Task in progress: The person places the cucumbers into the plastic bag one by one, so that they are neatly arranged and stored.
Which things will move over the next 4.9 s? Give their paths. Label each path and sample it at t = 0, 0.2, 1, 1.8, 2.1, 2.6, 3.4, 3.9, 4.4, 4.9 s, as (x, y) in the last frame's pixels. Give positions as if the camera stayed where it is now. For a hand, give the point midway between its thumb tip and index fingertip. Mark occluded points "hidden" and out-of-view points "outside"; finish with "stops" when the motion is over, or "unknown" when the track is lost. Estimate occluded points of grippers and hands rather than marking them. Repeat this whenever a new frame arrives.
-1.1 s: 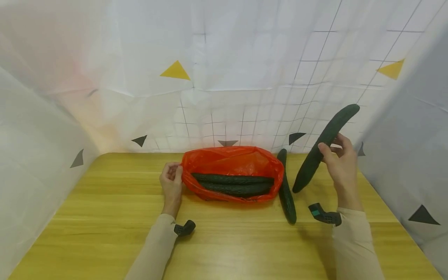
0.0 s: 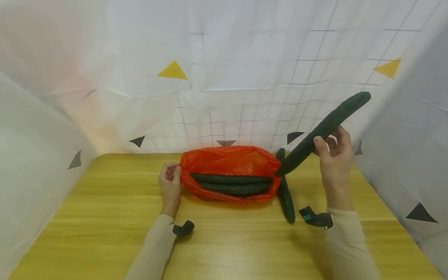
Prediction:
curved dark green cucumber: (321, 132) (321, 131) (312, 131) (288, 136) (281, 138) (268, 143) (252, 155) (243, 161) (239, 165) (235, 167)
right hand: (328, 131) (325, 131) (314, 134) (289, 141) (283, 143) (272, 149) (256, 156) (245, 160) (240, 164) (238, 166)

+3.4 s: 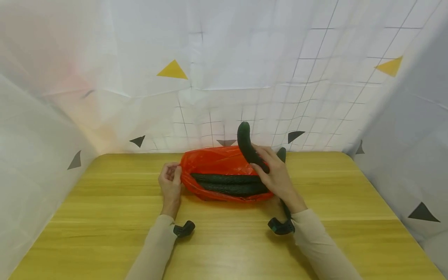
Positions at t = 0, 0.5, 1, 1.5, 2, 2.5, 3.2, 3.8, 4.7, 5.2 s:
curved dark green cucumber: (252, 155) (243, 160) (239, 165) (235, 166) (233, 168) stops
right hand: (256, 156) (245, 159) (241, 164) (238, 166) (236, 168) (235, 169) (237, 168) stops

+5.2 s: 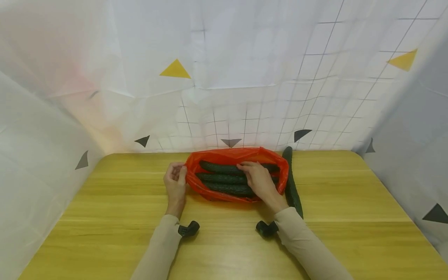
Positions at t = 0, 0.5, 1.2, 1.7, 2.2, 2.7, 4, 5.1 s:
straight dark green cucumber: (290, 184) (290, 184) (290, 184) (290, 184) (290, 184) (291, 186) (293, 185) (305, 164)
right hand: (245, 168) (244, 172) (264, 156) (289, 150) (299, 155) (294, 167) (295, 169) (312, 147)

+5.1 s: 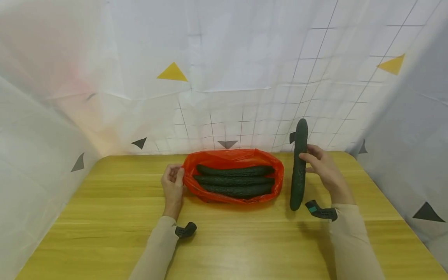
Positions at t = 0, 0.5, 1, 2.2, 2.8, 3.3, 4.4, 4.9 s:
straight dark green cucumber: (300, 164) (299, 153) (293, 146) (282, 138) (261, 149) (252, 157) (239, 165) (235, 170)
right hand: (306, 148) (308, 141) (303, 138) (286, 141) (268, 151) (256, 157) (244, 167) (241, 171)

